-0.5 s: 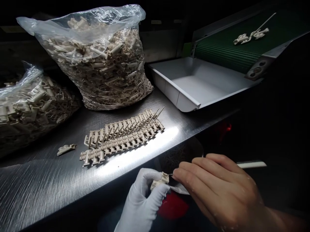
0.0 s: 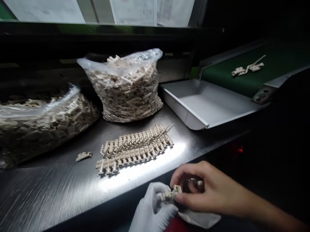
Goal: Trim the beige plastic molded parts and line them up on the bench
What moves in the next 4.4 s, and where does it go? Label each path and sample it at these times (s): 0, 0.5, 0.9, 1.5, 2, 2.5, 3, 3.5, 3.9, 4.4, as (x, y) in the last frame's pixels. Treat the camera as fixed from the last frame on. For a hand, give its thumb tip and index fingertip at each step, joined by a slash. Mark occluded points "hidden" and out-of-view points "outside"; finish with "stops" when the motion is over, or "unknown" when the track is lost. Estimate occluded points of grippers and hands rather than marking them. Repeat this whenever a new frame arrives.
slim trimming knife: (195, 183) (152, 137) (186, 167) (186, 199) (201, 191) hidden hidden hidden (196, 183) hidden
beige branched plastic runner: hidden hidden (103, 160) (165, 189) (184, 186) (182, 187) (184, 190) (201, 179) hidden hidden
beige cylindrical molded part: hidden hidden hidden (166, 172) (179, 171) hidden hidden hidden (174, 192) (177, 192)
beige cylindrical molded part: (101, 167) (101, 167) (101, 169) (173, 213) (174, 208) (185, 209) (187, 216) (167, 204) (166, 218) (173, 229)
right hand: (172, 194)/(171, 189) (128, 146)/(140, 152) (167, 166)/(164, 164) (176, 190)/(176, 204) (186, 179)/(188, 195) (190, 183)/(190, 198) (188, 191)/(189, 208) (204, 181)/(203, 187) (200, 188)/(192, 171) (183, 208)/(178, 174)

